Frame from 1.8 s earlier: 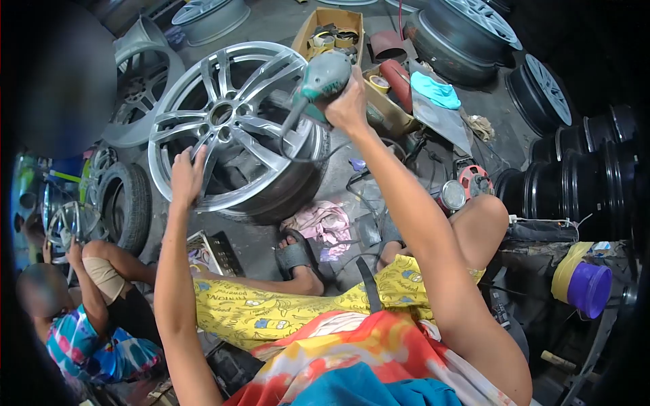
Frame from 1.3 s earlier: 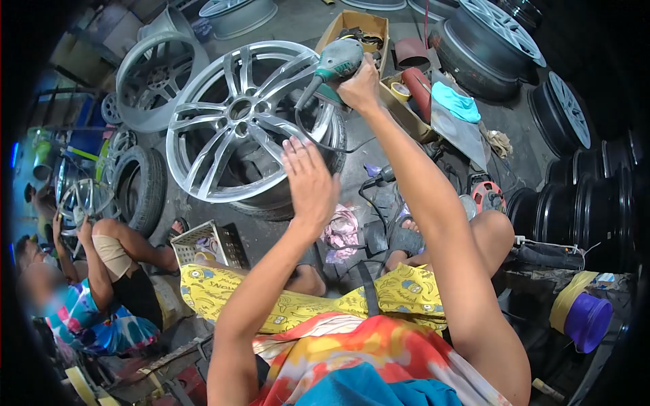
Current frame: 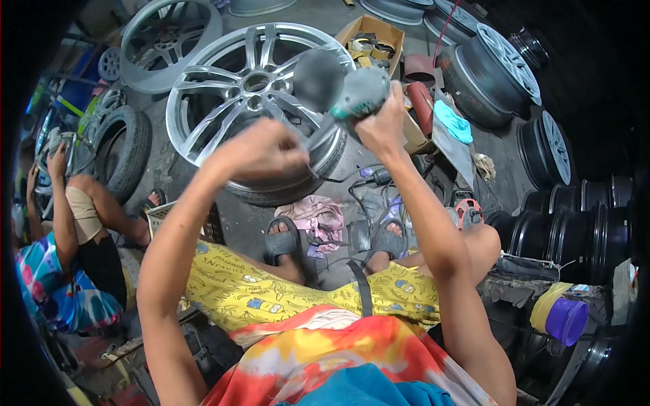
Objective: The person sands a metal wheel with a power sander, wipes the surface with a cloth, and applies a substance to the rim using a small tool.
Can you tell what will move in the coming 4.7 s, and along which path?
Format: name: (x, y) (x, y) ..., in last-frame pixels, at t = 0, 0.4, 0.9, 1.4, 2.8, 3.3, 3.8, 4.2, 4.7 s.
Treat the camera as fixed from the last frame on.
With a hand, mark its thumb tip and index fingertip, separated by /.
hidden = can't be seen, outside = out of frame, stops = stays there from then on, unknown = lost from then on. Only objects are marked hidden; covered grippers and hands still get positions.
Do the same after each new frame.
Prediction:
green and grey power sander: (362, 95) (368, 84) (374, 89) (371, 79) (379, 70) (387, 59) (374, 95) (315, 149) (381, 52)
left hand: (304, 154)/(297, 152) (390, 92)/(369, 56) (396, 94)/(369, 71) (393, 75)/(358, 63) (400, 66)/(363, 54) (409, 58)/(372, 43) (397, 94)/(365, 76) (336, 151)/(321, 125) (406, 53)/(370, 41)
right hand: (349, 106)/(368, 80) (344, 101)/(370, 85) (342, 104)/(381, 89) (347, 94)/(374, 73) (359, 86)/(384, 65) (363, 74)/(383, 53) (341, 114)/(388, 93) (292, 163)/(321, 134) (360, 70)/(383, 50)

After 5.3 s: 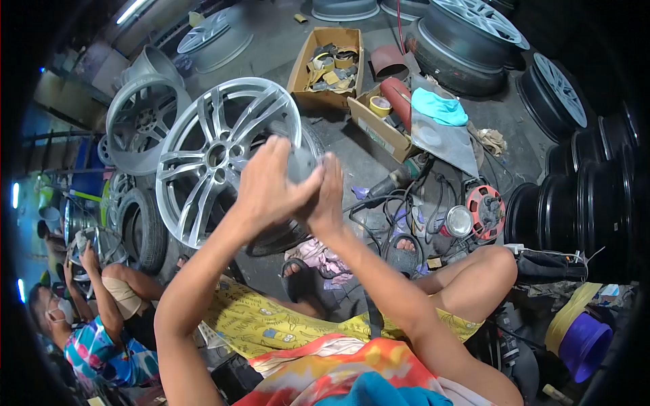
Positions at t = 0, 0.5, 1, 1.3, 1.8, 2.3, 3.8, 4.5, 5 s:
green and grey power sander: (300, 168) (326, 95) (311, 86) (306, 163) (297, 130) (338, 80) (376, 116) (410, 122) (419, 122)
left hand: (319, 167)/(291, 154) (344, 84)/(312, 78) (338, 70)/(310, 67) (319, 171)/(288, 145) (286, 119)/(276, 111) (279, 201)/(287, 171) (210, 265)/(186, 244) (177, 130)/(168, 147) (254, 85)/(253, 80)
right hand: (279, 198)/(315, 159) (307, 117)/(310, 91) (300, 92)/(307, 75) (291, 189)/(319, 155) (303, 140)/(313, 109) (330, 90)/(333, 63) (364, 129)/(374, 90) (396, 138)/(408, 106) (408, 136)/(415, 109)

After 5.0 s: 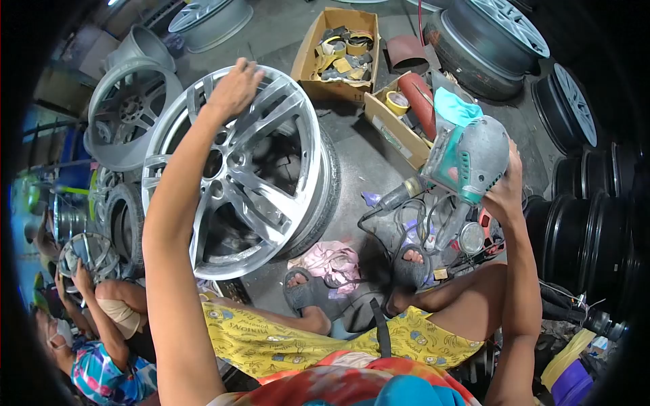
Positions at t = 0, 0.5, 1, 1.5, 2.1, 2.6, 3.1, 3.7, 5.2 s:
green and grey power sander: (473, 158) (475, 167) (377, 165) (289, 240) (261, 284) (196, 303) (298, 267) (283, 283) (300, 230)
left hand: (258, 75)/(257, 68) (320, 174)/(322, 145) (231, 294)/(216, 272) (268, 307)/(242, 280) (160, 273)/(161, 263) (210, 314)/(175, 280) (306, 254)/(269, 227) (277, 288)/(255, 261) (147, 265)/(151, 266)
right hand: (457, 172)/(470, 141) (458, 180)/(479, 140) (397, 175)/(399, 132) (292, 260)/(285, 204) (272, 288)/(243, 260) (220, 300)/(189, 284) (284, 286)/(293, 230) (278, 292)/(259, 254) (310, 248)/(296, 193)

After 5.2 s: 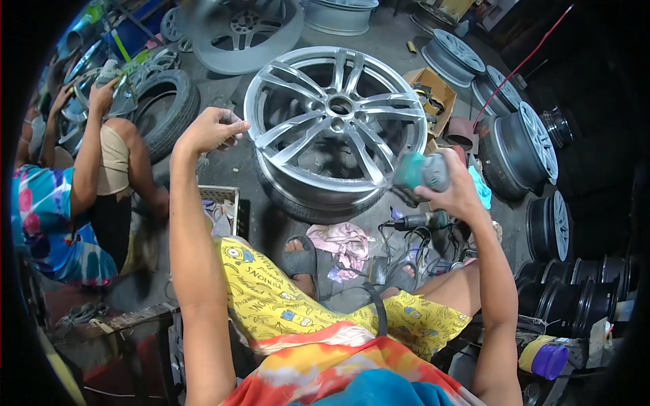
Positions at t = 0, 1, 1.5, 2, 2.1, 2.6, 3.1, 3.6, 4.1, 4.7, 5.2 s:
green and grey power sander: (422, 173) (356, 41) (261, 55) (352, 39) (355, 40) (271, 42) (291, 37) (294, 37) (352, 39) (251, 67) (241, 76)
left hand: (250, 122)/(240, 129) (255, 107)/(247, 109) (256, 107)/(249, 111) (256, 109)/(249, 114) (255, 109)/(249, 114) (255, 109)/(249, 116) (256, 106)/(251, 112) (255, 107)/(250, 111) (255, 107)/(252, 113) (256, 110)/(251, 117) (269, 124)/(266, 147)
right hand: (421, 187)/(436, 151) (344, 29)/(368, 20) (252, 59)/(263, 33) (338, 29)/(364, 18) (341, 30)/(367, 19) (266, 38)/(285, 19) (286, 30)/(309, 14) (285, 33)/(305, 15) (340, 29)/(362, 19) (242, 67)/(247, 35) (236, 80)/(234, 47)

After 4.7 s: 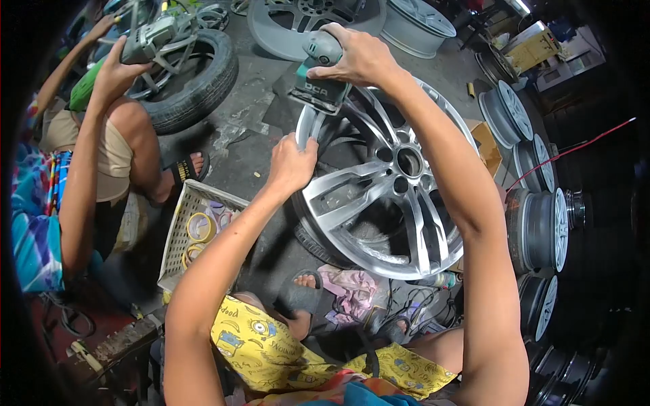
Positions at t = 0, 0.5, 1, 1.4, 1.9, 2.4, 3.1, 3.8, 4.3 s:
green and grey power sander: (322, 73) (309, 84) (322, 62) (319, 66) (316, 66) (297, 164) (299, 147) (332, 66) (287, 144)
left hand: (312, 133)/(300, 135) (324, 161)/(309, 182) (319, 160)/(304, 186) (315, 162)/(299, 189) (270, 90)/(260, 118) (323, 80)/(302, 105) (322, 67)/(314, 78) (355, 13)/(355, 20) (248, 66)/(259, 80)
right hand: (312, 70)/(330, 27) (301, 89)/(311, 38) (314, 60)/(335, 19) (308, 65)/(326, 24) (304, 69)/(322, 28) (293, 177)/(308, 125) (293, 142)/(316, 107) (333, 50)/(345, 38) (275, 142)/(276, 103)

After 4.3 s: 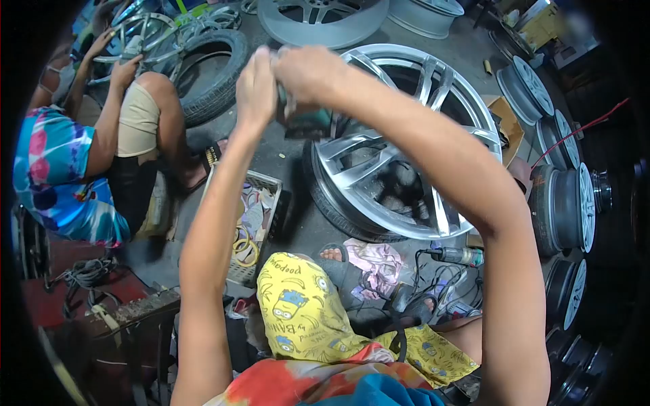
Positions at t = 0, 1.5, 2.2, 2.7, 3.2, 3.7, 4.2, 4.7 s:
green and grey power sander: (303, 110) (514, 294) (543, 294) (550, 291) (504, 262) (480, 224) (476, 247) (476, 247)
left hand: (261, 46)/(273, 59) (488, 275)/(503, 252) (511, 275)/(515, 261) (520, 271)/(524, 259) (552, 189)/(547, 188) (546, 187)/(533, 184) (549, 213)/(538, 208) (572, 232)/(542, 236)
right hand: (291, 108)/(289, 75) (474, 275)/(496, 250) (501, 278)/(525, 263) (509, 275)/(533, 264) (480, 257)/(500, 247) (461, 227)/(481, 220) (393, 279)/(403, 273) (372, 273)/(384, 266)

